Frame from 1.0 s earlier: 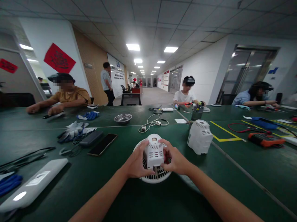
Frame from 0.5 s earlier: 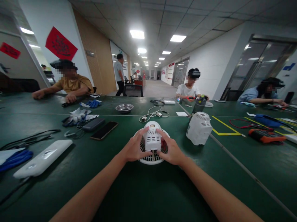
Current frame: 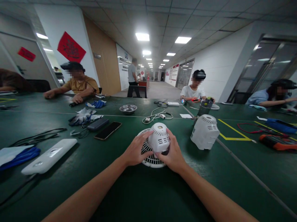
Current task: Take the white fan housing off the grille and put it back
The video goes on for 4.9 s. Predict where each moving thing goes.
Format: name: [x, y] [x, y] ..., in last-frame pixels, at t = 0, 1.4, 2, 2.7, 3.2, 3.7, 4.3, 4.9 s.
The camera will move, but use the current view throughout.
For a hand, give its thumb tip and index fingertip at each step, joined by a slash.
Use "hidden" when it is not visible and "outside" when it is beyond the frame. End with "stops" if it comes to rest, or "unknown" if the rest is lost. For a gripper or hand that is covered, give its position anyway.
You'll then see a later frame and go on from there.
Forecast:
round white fan grille with motor: [151, 150] [154, 145] [153, 143] stops
white vented fan housing: [159, 138] [172, 136] [184, 139] [184, 139] [184, 139] [184, 139] hidden hidden
stack of white fan housings: [205, 132] [205, 132] [207, 130] [202, 130] [203, 120] [194, 125] [205, 134] [201, 138]
left hand: [153, 152]/[152, 131] [145, 138]/[144, 138] stops
right hand: [158, 153]/[167, 129] [173, 136]/[176, 130] [195, 131]/[202, 122] [196, 134]/[208, 131] [193, 127]/[210, 125] [189, 130]/[202, 126] [204, 128]/[217, 125] [200, 129]/[215, 120]

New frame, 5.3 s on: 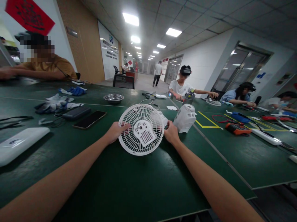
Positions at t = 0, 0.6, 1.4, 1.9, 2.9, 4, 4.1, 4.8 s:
round white fan grille with motor: [141, 129] [141, 130] [141, 129] [142, 124] [138, 137] [138, 138] [138, 138] [137, 140]
white vented fan housing: [161, 121] [163, 121] [162, 121] [162, 121] [159, 122] [153, 118] [152, 118] [146, 126]
left hand: [131, 125]/[131, 126] [131, 125]/[131, 126] [131, 125]/[131, 126] [120, 115]/[129, 120] [129, 123]/[134, 124] [129, 124]/[133, 124] [129, 124]/[133, 124] [133, 125]/[133, 116]
right hand: [159, 127]/[165, 121] [161, 129]/[168, 122] [152, 129]/[143, 133] [155, 127]/[155, 124] [157, 128]/[163, 116] [162, 123]/[160, 117] [159, 125]/[160, 118] [152, 136]/[154, 119]

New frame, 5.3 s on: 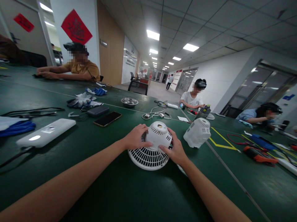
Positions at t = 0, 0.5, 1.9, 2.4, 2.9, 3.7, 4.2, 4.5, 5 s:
round white fan grille with motor: [148, 152] [149, 152] [152, 150] [152, 144] [156, 136] [160, 145] [150, 136] stops
white vented fan housing: [159, 136] [158, 136] [160, 137] [162, 132] [169, 125] [176, 133] [180, 137] stops
stack of white fan housings: [197, 133] [197, 133] [197, 133] [197, 133] [197, 133] [197, 133] [200, 131] [198, 131] [206, 121]
left hand: [153, 145]/[151, 133] [152, 147]/[153, 131] [154, 149]/[155, 125] [142, 126]/[142, 123] [142, 125]/[143, 123] [149, 133]/[147, 133] [142, 129]/[140, 129] stops
right hand: [160, 146]/[166, 128] [160, 145]/[166, 127] [158, 151]/[166, 129] [165, 145]/[171, 126] [172, 136]/[170, 130] [176, 137]/[181, 129] [185, 133]/[190, 127] [193, 135]/[208, 132] [195, 128]/[209, 128]

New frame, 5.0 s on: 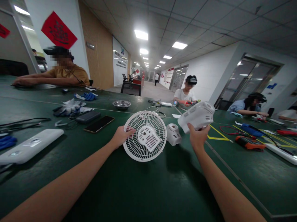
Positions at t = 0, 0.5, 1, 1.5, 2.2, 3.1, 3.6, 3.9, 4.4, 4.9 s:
round white fan grille with motor: [145, 136] [144, 137] [144, 137] [144, 136] [144, 137] [145, 136] [145, 136] [148, 133] [143, 146] [143, 147]
white vented fan housing: hidden hidden hidden [197, 117] [166, 127] [167, 129] [167, 129] [167, 129] [167, 129] [165, 130]
stack of white fan housings: [196, 117] [183, 122] [191, 125] [190, 128] stops
left hand: [135, 130]/[134, 130] [136, 130]/[134, 130] [136, 130]/[134, 130] [135, 130]/[134, 130] [136, 130]/[134, 130] [135, 130]/[134, 130] [132, 125]/[134, 130] [127, 121]/[130, 132] [135, 129]/[133, 135] [134, 129]/[131, 136]
right hand: [188, 124]/[201, 123] [180, 128]/[190, 125] [191, 126]/[203, 122] [193, 125]/[204, 120] [167, 134]/[174, 126] [163, 134]/[158, 142] [159, 135]/[152, 138] [161, 137]/[163, 135] [156, 148]/[158, 138] [166, 139]/[171, 126]

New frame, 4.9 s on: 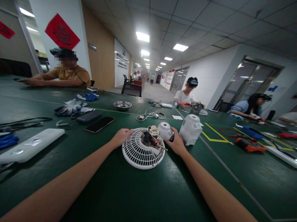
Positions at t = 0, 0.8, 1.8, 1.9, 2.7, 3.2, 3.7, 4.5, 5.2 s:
round white fan grille with motor: [143, 147] [144, 148] [143, 156] [143, 156] [143, 153] [146, 155] stops
white vented fan housing: [165, 131] [152, 133] [153, 139] stops
left hand: [135, 129]/[132, 136] [135, 129]/[132, 137] [147, 148]/[146, 136] [147, 147]/[146, 137] [143, 141]/[146, 132] [150, 156]/[147, 123] [150, 155]/[150, 124] stops
right hand: [167, 140]/[171, 128] [157, 146]/[163, 127] [156, 149]/[159, 129] [156, 149]/[159, 128] [155, 152]/[160, 127] [159, 153]/[159, 131] [161, 154]/[158, 132] [161, 154]/[158, 133] [155, 155]/[158, 130]

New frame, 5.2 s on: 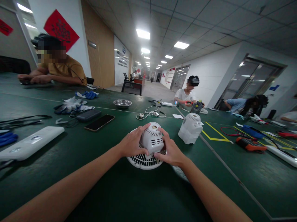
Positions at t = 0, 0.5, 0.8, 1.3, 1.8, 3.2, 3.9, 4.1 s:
round white fan grille with motor: [146, 154] [146, 144] [146, 143] [152, 137] [154, 139] [146, 133] stops
white vented fan housing: [153, 138] [155, 132] [157, 131] [163, 134] hidden [174, 134] [174, 134] hidden
stack of white fan housings: [191, 128] [191, 128] [191, 128] [191, 128] [191, 128] [195, 122] [183, 120] [191, 122]
left hand: [149, 153]/[149, 123] [139, 129]/[137, 121] [130, 123]/[134, 125] [140, 132]/[139, 132] [142, 133]/[141, 134] [136, 129]/[135, 130] stops
right hand: [155, 154]/[158, 129] [160, 144]/[164, 124] [158, 144]/[167, 124] [167, 133]/[161, 134] unknown

